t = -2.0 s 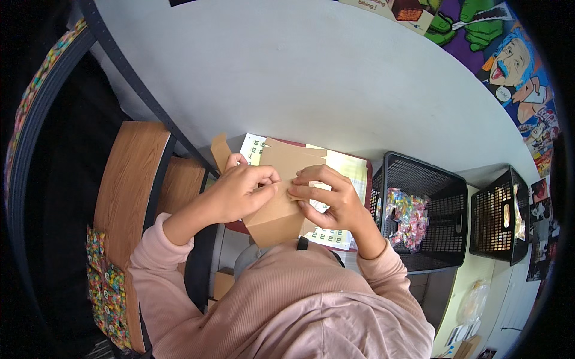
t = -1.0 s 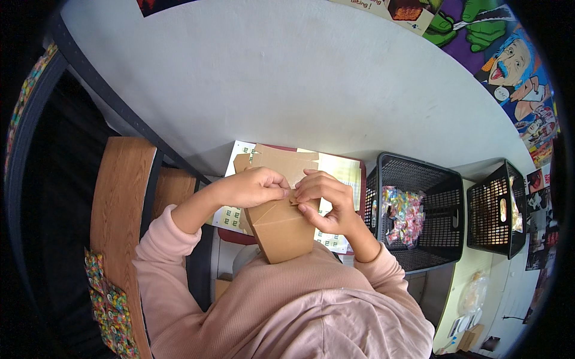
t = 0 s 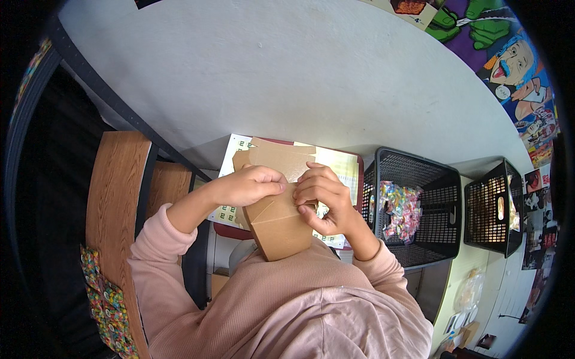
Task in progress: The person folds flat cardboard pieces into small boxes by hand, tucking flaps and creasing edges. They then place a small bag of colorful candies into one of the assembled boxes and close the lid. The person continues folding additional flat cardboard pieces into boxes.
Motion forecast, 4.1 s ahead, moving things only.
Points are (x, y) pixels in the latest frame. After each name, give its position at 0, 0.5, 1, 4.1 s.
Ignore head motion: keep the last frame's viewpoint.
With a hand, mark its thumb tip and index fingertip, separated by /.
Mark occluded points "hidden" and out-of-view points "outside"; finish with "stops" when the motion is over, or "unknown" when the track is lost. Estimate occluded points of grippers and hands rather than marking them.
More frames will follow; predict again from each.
brown cardboard box with hinged lid: (279, 218) (280, 221) (280, 221) (308, 183)
left hand: (281, 187)/(283, 195) (286, 194)/(283, 196) (285, 204)/(284, 200) unknown
right hand: (304, 207)/(304, 202) (303, 213)/(304, 203) (302, 213)/(300, 205) (328, 205)/(335, 177)

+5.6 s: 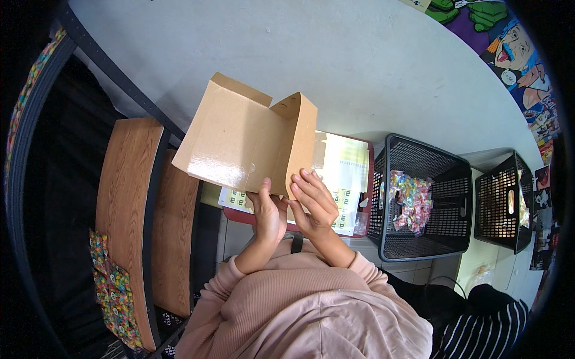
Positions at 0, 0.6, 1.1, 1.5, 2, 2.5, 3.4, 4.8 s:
brown cardboard box with hinged lid: (255, 140) (262, 136) (262, 134) (264, 136) (273, 138) (289, 143) (364, 158) (305, 173)
left hand: (265, 179)/(261, 173) (263, 176)/(278, 168) (263, 177)/(280, 169) (264, 177)/(285, 170) (268, 177)/(291, 170) (269, 186)/(282, 177) (327, 189)/(338, 186) (262, 183)/(266, 168)
right hand: (287, 198)/(293, 183) (291, 192)/(296, 189) (291, 196)/(294, 195) (284, 201)/(292, 195) (289, 203)/(295, 197) (369, 156)/(370, 134) (423, 196)/(426, 186) (351, 176)/(343, 167)

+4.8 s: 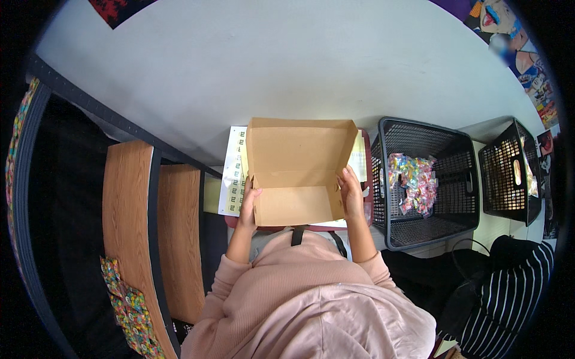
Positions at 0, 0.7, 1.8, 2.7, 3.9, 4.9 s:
brown cardboard box with hinged lid: (297, 172) (285, 196) (291, 174) (282, 147) (283, 148) (286, 152)
left hand: (257, 189)/(259, 172) (237, 196)/(250, 187) (268, 165)/(284, 158) (271, 140)/(280, 138) (280, 144)/(279, 140) (282, 149)/(281, 146)
right hand: (345, 169)/(336, 161) (332, 175)/(318, 175) (316, 175)/(312, 165) (295, 142)/(298, 134) (296, 141)/(299, 138) (291, 147)/(300, 143)

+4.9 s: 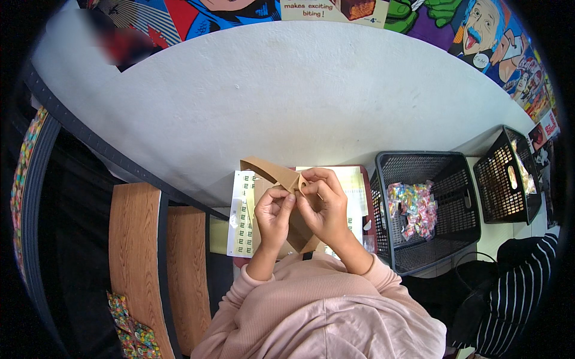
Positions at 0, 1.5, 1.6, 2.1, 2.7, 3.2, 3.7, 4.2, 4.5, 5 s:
brown cardboard box with hinged lid: (295, 199) (297, 194) (295, 196) (293, 238) (294, 231) (292, 235) (291, 236) (292, 234) (291, 236) (294, 244)
left hand: (291, 196)/(289, 194) (288, 190)/(287, 183) (288, 191)/(287, 184) (310, 220)/(310, 217) (316, 242)/(315, 237) (315, 254)/(314, 250) (315, 255)/(314, 252) (312, 257)/(310, 254) (311, 260)/(311, 257) (315, 272)/(312, 268)
right hand: (300, 195)/(308, 191) (297, 207)/(297, 191) (298, 209)/(299, 190) (322, 219)/(319, 210) (323, 240)/(327, 237) (320, 259)/(321, 249) (321, 258)/(322, 254) (319, 256)/(320, 253) (319, 262)/(320, 258) (322, 272)/(323, 268)

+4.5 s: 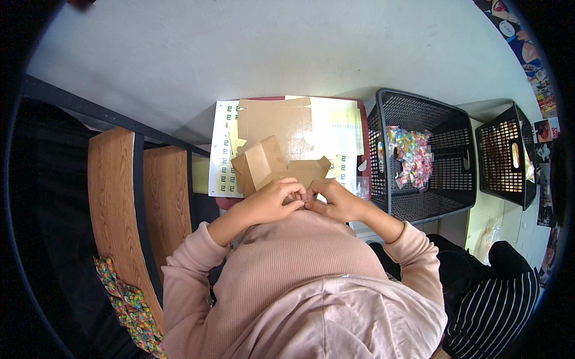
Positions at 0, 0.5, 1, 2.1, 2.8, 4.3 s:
brown cardboard box with hinged lid: (279, 172) (282, 182) (310, 195) (410, 200) (418, 189) (357, 165)
left hand: (301, 202)/(302, 198) (305, 216)/(301, 212) (328, 225)/(328, 221) (408, 190)/(404, 186) (414, 186)/(411, 183) (357, 170)/(358, 167)
right hand: (310, 205)/(311, 200) (314, 217)/(315, 213) (344, 224)/(342, 220) (404, 203)/(429, 176) (423, 188)/(436, 170) (371, 170)/(382, 148)

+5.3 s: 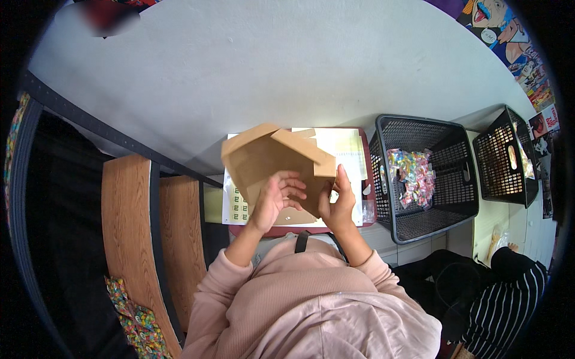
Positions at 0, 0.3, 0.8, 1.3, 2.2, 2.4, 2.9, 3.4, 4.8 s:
brown cardboard box with hinged lid: (277, 169) (284, 178) (299, 171) (283, 181) (284, 181) (282, 178) (280, 178) (278, 169) (279, 179)
left hand: (279, 183)/(299, 176) (317, 181)/(317, 162) (335, 178)/(333, 161) (315, 180)/(316, 176) (316, 182)/(316, 178) (313, 180)/(311, 176) (310, 177)/(312, 176) stops
right hand: (327, 185)/(340, 165) (336, 192)/(348, 183) (350, 188)/(357, 187) (323, 199)/(325, 190) (321, 179)/(322, 173) (323, 174)/(322, 170) (323, 172)/(321, 171) (321, 165)/(318, 165) (319, 174)/(318, 172)

